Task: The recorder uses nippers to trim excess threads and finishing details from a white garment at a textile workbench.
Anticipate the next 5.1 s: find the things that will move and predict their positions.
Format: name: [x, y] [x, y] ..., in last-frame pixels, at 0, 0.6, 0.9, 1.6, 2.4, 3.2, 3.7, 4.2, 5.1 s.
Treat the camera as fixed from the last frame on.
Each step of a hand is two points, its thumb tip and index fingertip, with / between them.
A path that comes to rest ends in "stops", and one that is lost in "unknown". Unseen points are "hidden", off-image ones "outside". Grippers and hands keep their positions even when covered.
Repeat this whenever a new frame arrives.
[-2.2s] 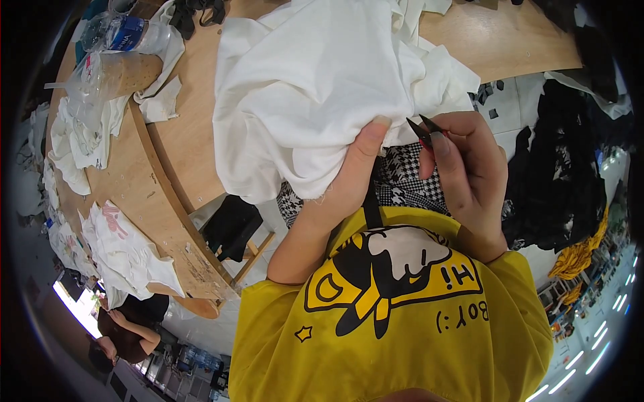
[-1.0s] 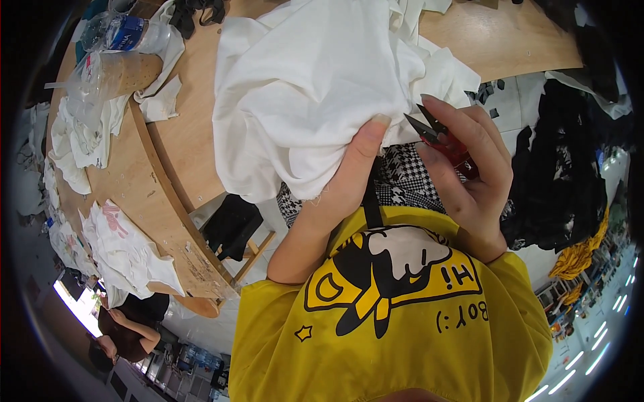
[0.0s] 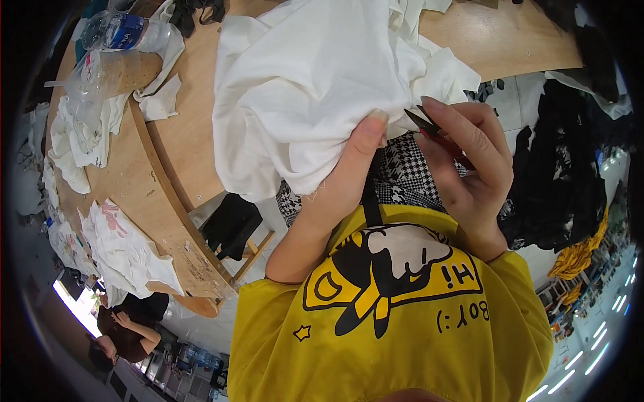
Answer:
white garment: [317, 92] [316, 93] [318, 96] [314, 96] [312, 97] [308, 100] stops
red thread nippers: [444, 140] [471, 115] [450, 137] [454, 157] [438, 142] [436, 144] [437, 146] [436, 145] [433, 135]
left hand: [378, 116]/[380, 114] [377, 119]/[379, 121] [387, 130]/[383, 111] [380, 130]/[393, 123] [369, 123]/[375, 102] [374, 133]/[376, 98] [371, 133]/[373, 101] stops
right hand: [430, 140]/[431, 106] [464, 124]/[458, 75] [427, 121]/[423, 110] [414, 145]/[421, 133] [419, 144]/[418, 101] [416, 147]/[422, 104] stops

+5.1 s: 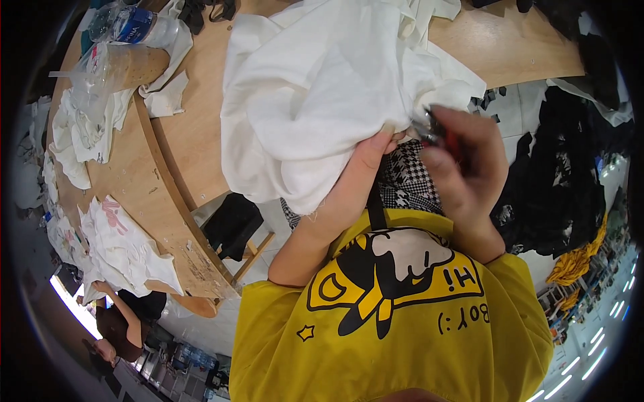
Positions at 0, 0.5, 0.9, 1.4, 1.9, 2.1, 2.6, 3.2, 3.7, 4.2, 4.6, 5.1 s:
white garment: [322, 100] [328, 99] [328, 99] [330, 99] [330, 98] [333, 97] [323, 93] [320, 94] [312, 134] [310, 105] [313, 98] [315, 95]
red thread nippers: [444, 140] [462, 141] [476, 139] [495, 172] [458, 157] [469, 143] [495, 122] [471, 139] [472, 142] [506, 153] [484, 149] [469, 204]
left hand: [387, 134]/[385, 106] [389, 135]/[389, 106] [389, 139]/[393, 118] [398, 147]/[408, 138] [386, 142]/[391, 122] [399, 166]/[391, 140] [329, 141]/[321, 128] [341, 105]/[341, 95] [328, 187]/[342, 167] [311, 124]/[312, 116] [337, 144]/[382, 136] [371, 113]/[382, 86]
right hand: [425, 152]/[434, 112] [421, 155]/[427, 97] [437, 119]/[441, 121] [451, 162]/[452, 160] [412, 142]/[414, 112] [430, 124]/[433, 122] [475, 94]/[454, 118] [449, 116]/[435, 127] [452, 115]/[435, 133] [483, 128]/[469, 141] [446, 129]/[442, 134] [431, 155]/[444, 156]

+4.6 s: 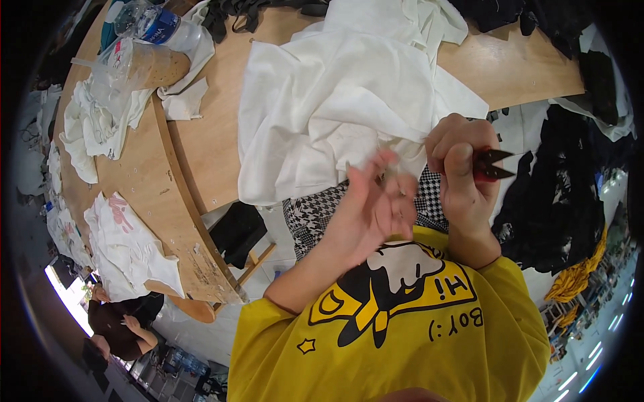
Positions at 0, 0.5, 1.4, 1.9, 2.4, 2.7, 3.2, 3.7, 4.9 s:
white garment: [337, 116] [336, 113] [322, 109] [331, 111] [328, 118] [338, 120] [344, 115] [343, 115] [339, 111]
red thread nippers: [483, 166] [469, 214] [495, 149] [418, 141] [432, 163] [455, 173] [484, 143] [477, 143] [464, 167]
left hand: [352, 158]/[392, 153] [385, 132]/[395, 108] [303, 125]/[310, 111] [294, 137]/[309, 117] [338, 138]/[355, 120] [338, 131]/[365, 136] [331, 135]/[371, 159] [400, 173]/[399, 153] [399, 160]/[400, 141]
right hand: [451, 149]/[447, 153] [436, 172]/[448, 172] [469, 132]/[458, 118] [394, 134]/[393, 114] [404, 156]/[410, 139] [420, 169]/[418, 164] [458, 138]/[448, 137] [442, 137]/[436, 148] [437, 151]/[443, 137]

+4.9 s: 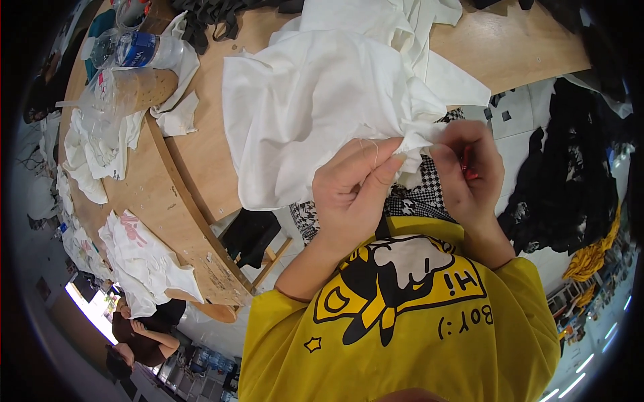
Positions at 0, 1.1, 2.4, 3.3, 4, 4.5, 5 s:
white garment: [327, 116] [326, 120] [323, 119] [321, 107] [320, 103] [315, 115] [318, 105]
red thread nippers: [468, 166] [422, 186] [445, 182] [489, 154] [477, 187] [484, 165] [481, 165]
left hand: [396, 163]/[396, 142] [380, 168]/[395, 145] [380, 169]/[397, 147] [348, 143]/[361, 134] [388, 183]/[363, 103] [324, 148]/[345, 126] [328, 115]/[374, 135]
right hand: [437, 150]/[443, 133] [434, 185]/[417, 175] [436, 188]/[435, 164] [455, 132]/[464, 127] [429, 167]/[443, 155] [441, 140]/[453, 133] [444, 144]/[452, 134]

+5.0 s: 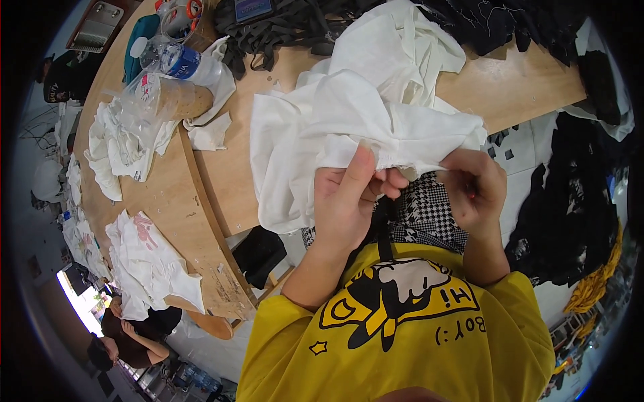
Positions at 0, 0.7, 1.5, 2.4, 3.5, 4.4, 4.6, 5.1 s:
white garment: [344, 139] [343, 147] stops
red thread nippers: [471, 191] [429, 205] [422, 207] [419, 211] [439, 216] [480, 175] [424, 212] [412, 201]
left hand: [353, 147]/[387, 166] [359, 163]/[399, 144] [364, 173]/[391, 199] [347, 173]/[378, 210] [345, 183]/[384, 205] [333, 151]/[373, 149] [343, 151]/[377, 179] [350, 158]/[387, 184]
right hand: [442, 175]/[448, 166] [441, 203]/[435, 187] [440, 198]/[441, 186] [440, 201]/[446, 197] [444, 213]/[459, 191] [457, 168]/[458, 157] [430, 206]/[417, 186] [422, 196]/[426, 187]

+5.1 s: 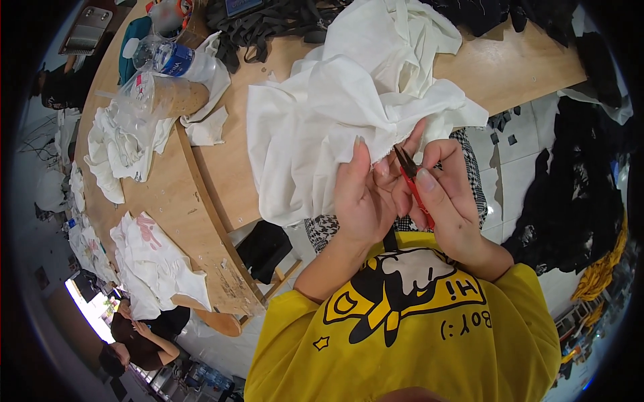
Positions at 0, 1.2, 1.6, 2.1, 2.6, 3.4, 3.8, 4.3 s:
red thread nippers: [414, 184] [417, 195] [415, 191] [413, 197] stops
left hand: [346, 141]/[386, 167] [361, 171]/[395, 170] [354, 168]/[377, 119] [357, 178]/[377, 125] [362, 185]/[390, 125] [348, 186]/[377, 199] [353, 187]/[380, 204] [342, 181]/[382, 204]
right hand: [423, 177]/[427, 168] [427, 181]/[431, 174] [428, 183]/[433, 178] [423, 187]/[432, 185] [425, 192]/[433, 188] [424, 190]/[427, 189] [423, 189]/[427, 188] [424, 189]/[431, 184]

